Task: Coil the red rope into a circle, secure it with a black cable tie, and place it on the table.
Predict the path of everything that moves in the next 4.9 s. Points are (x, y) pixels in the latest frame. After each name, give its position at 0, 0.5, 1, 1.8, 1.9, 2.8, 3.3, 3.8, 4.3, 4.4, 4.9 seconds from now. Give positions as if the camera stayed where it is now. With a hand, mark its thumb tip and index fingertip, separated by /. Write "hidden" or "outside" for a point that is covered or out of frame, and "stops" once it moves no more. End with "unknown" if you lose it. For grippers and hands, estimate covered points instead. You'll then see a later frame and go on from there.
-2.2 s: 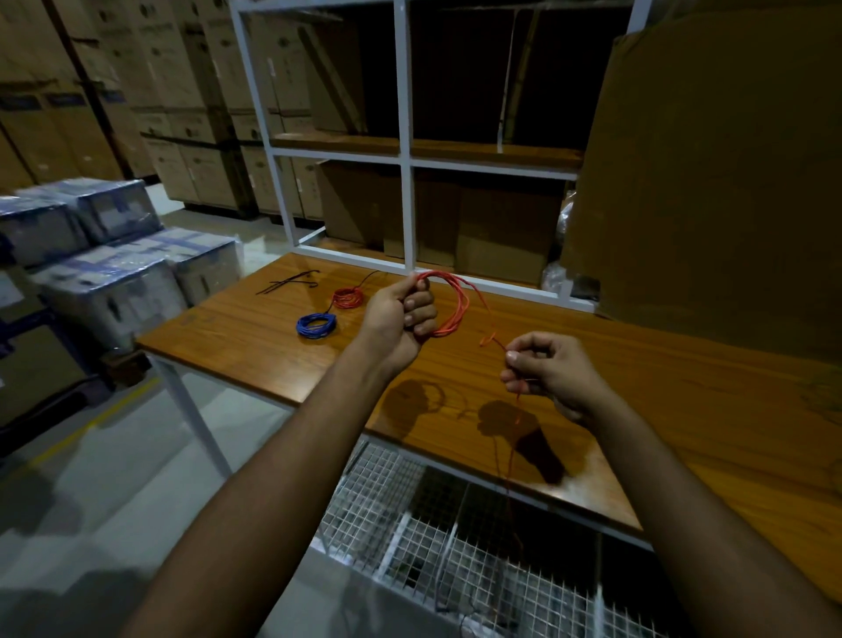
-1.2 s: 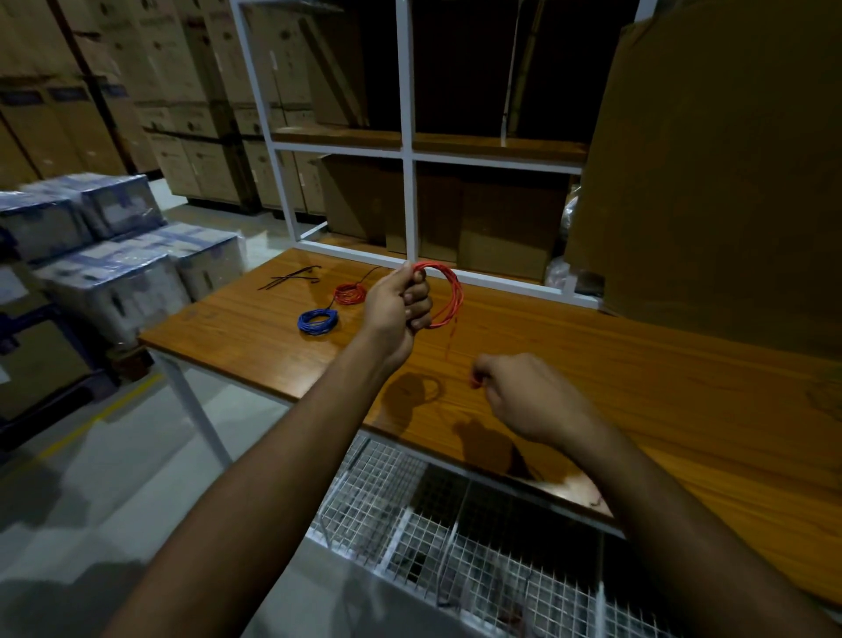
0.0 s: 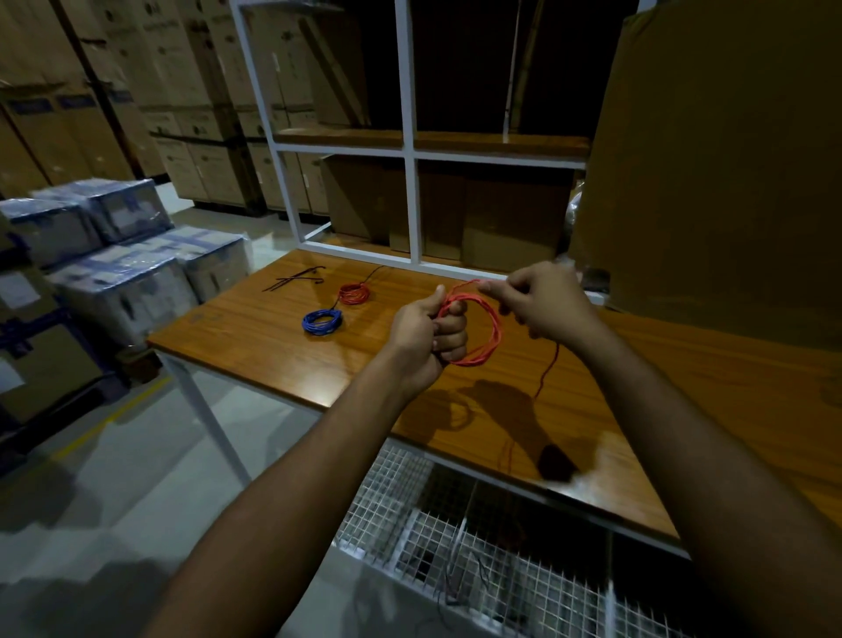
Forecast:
red rope: (471, 329) (441, 295) (469, 327) (448, 333) (443, 333) (471, 353) (482, 359) (444, 321) (461, 327) (468, 346) (482, 353)
left hand: (440, 290)/(456, 314) (405, 267)/(424, 282) (442, 291)/(457, 312) (417, 301)/(428, 320) (410, 299)/(421, 317) (447, 318)/(458, 340) (451, 320)/(468, 345) (412, 292)/(424, 308) (439, 300)/(455, 321) (455, 306)/(467, 328) (457, 314)/(472, 337)
right hand: (481, 280)/(497, 308) (489, 360)/(487, 385) (471, 313)/(490, 308) (515, 352)/(504, 362) (516, 386)/(496, 378) (486, 345)/(486, 343) (483, 304)/(506, 312) (493, 380)/(484, 378) (470, 362)/(460, 343) (468, 346)/(477, 331) (498, 324)/(491, 315)

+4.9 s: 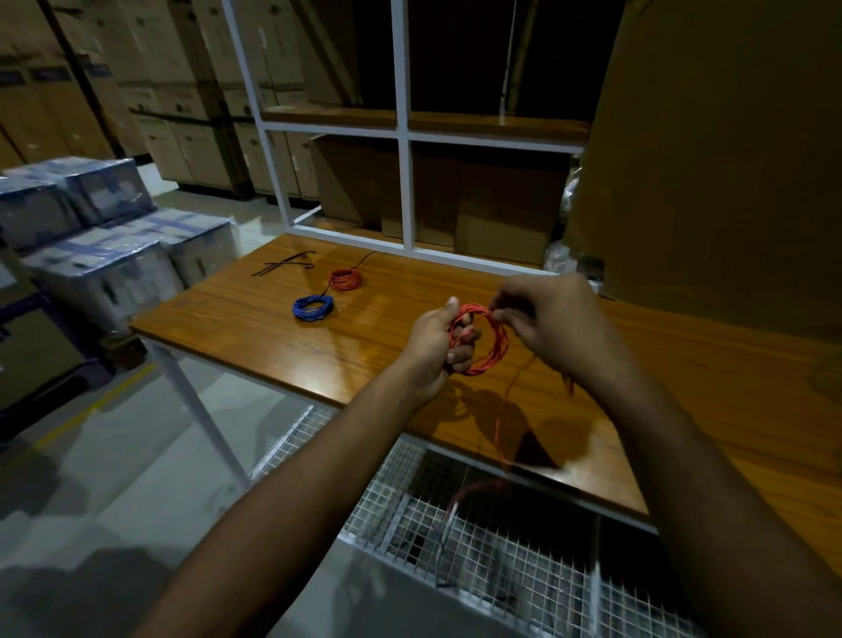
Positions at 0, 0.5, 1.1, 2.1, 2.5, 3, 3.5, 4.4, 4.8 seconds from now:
red rope: (479, 339) (451, 343) (429, 324) (432, 330) (463, 354) (460, 349) (425, 333) (452, 363) (470, 381)
left hand: (454, 300)/(469, 323) (432, 302)/(435, 327) (400, 282)/(408, 309) (403, 287)/(414, 316) (440, 309)/(456, 338) (425, 304)/(452, 338) (398, 302)/(405, 319) (431, 327)/(446, 350) (440, 334)/(461, 370)
right hand: (496, 310)/(489, 300) (502, 298)/(489, 339) (482, 340)/(471, 340) (438, 389)/(423, 390) (469, 316)/(481, 316) (472, 306)/(474, 309) (486, 361)/(469, 366) (473, 343)/(461, 348) (462, 332)/(460, 329)

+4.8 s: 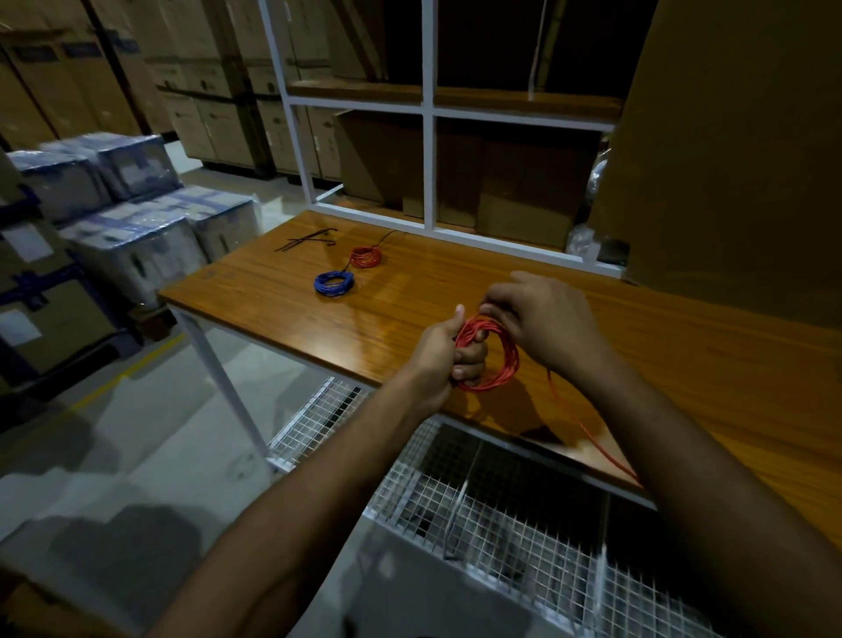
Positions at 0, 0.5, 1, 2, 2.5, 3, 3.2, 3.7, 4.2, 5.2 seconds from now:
red rope: (488, 354) (461, 346) (434, 318) (492, 377) (480, 369) (500, 376) (503, 380) (454, 376) (356, 337) (274, 275)
left hand: (460, 307)/(480, 343) (437, 310)/(451, 335) (404, 292)/(419, 305) (462, 333)/(482, 363) (453, 330)/(469, 356) (477, 332)/(493, 362) (484, 338)/(498, 365) (422, 347)/(445, 371) (345, 295)/(352, 319) (249, 254)/(265, 263)
right hand: (482, 304)/(481, 302) (506, 326)/(498, 321) (485, 431)/(466, 377) (490, 314)/(488, 313) (507, 354)/(500, 350) (518, 369)/(510, 377) (520, 374)/(507, 380) (459, 353)/(456, 376) (346, 305)/(355, 321) (277, 254)/(284, 272)

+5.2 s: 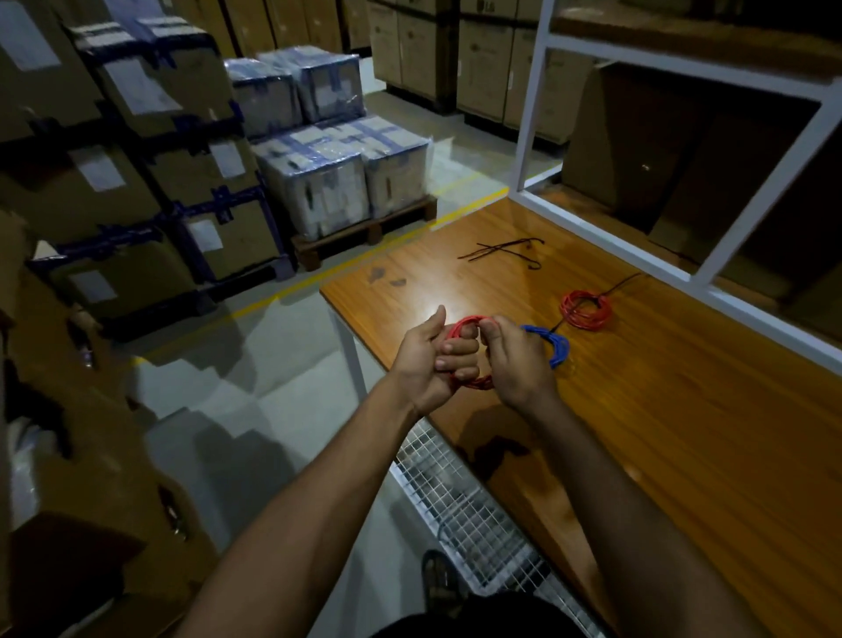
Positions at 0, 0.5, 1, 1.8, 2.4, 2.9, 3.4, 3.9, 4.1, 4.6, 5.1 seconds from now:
red rope: (472, 353) (460, 287) (443, 288) (405, 321) (392, 331) (406, 339) (402, 337) (407, 359) (405, 364) (406, 355) (409, 385)
black cable tie: (510, 253) (510, 253) (506, 273) (423, 279) (402, 315) (397, 326) (396, 346) (408, 346) (406, 344) (394, 357) (403, 358)
left hand: (446, 308)/(468, 339) (439, 264)/(440, 279) (417, 262)/(433, 279) (376, 282)/(383, 289) (371, 288)/(365, 307) (390, 296)/(390, 308) (385, 306)/(383, 315) (391, 321)/(405, 321) (389, 327)/(402, 328) (389, 331)/(400, 331) (390, 344)/(396, 347)
right hand: (486, 319)/(485, 343) (496, 248)/(495, 263) (536, 273)/(542, 272) (467, 260)/(458, 260) (416, 248)/(404, 253) (397, 280)/(386, 279) (394, 360)/(401, 368) (415, 359)/(411, 374) (414, 350)/(418, 369) (398, 388)/(387, 387) (406, 347)/(398, 338)

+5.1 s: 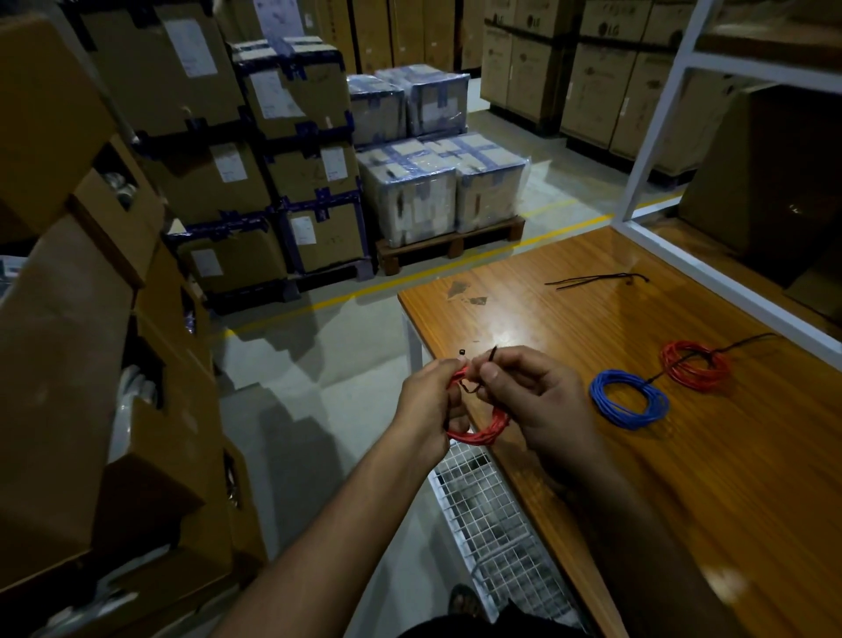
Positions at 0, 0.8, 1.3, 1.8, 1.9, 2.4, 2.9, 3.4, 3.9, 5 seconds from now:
red rope: (476, 413) (489, 428) (485, 435) (486, 422) (490, 427) (490, 434) (480, 419) (491, 414) (582, 425) (759, 415)
black cable tie: (474, 381) (483, 375) (479, 367) (476, 366) (480, 378) (477, 378) (482, 322) (487, 326) (600, 352) (803, 386)
left hand: (463, 364)/(469, 369) (476, 371)/(488, 376) (481, 368)/(492, 382) (473, 366)/(485, 376) (474, 370)/(487, 379) (474, 381)/(489, 390) (455, 369)/(464, 386) (472, 368)/(488, 376) (582, 374)/(588, 387) (743, 394)/(740, 391)
right hand: (484, 373)/(476, 361) (500, 363)/(500, 359) (492, 364)/(494, 363) (484, 354)/(487, 367) (488, 347)/(487, 374) (479, 342)/(476, 371) (477, 328)/(474, 335) (484, 341)/(485, 347) (610, 405)/(600, 392) (827, 434)/(833, 413)

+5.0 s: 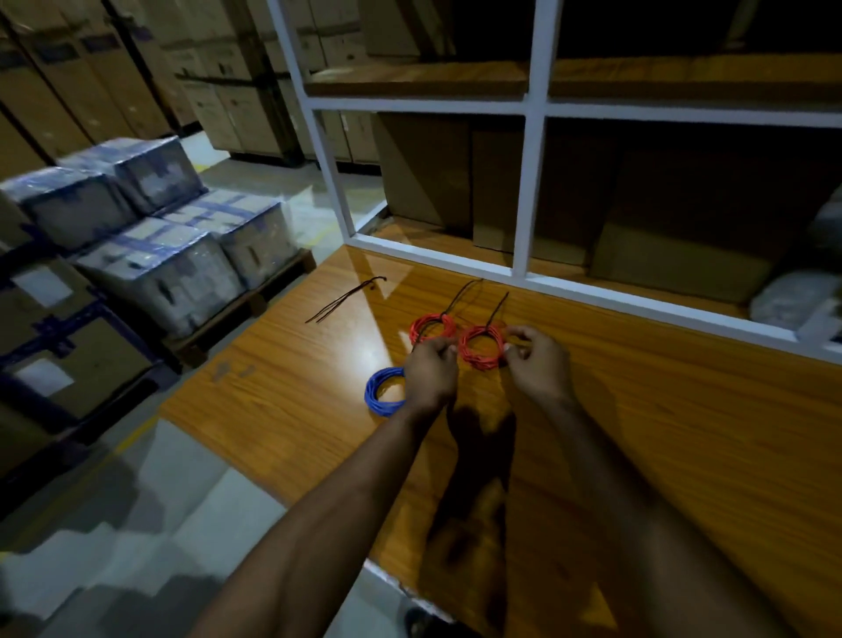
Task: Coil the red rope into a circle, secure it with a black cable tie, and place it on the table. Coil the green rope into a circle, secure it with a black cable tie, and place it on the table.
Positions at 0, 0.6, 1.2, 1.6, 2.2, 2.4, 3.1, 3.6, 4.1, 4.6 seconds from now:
left hand: (451, 345)/(454, 342) (694, 532)/(681, 460) outside outside outside outside outside outside outside outside
right hand: (506, 344)/(505, 327) (784, 557)/(793, 499) outside outside outside outside outside outside outside outside

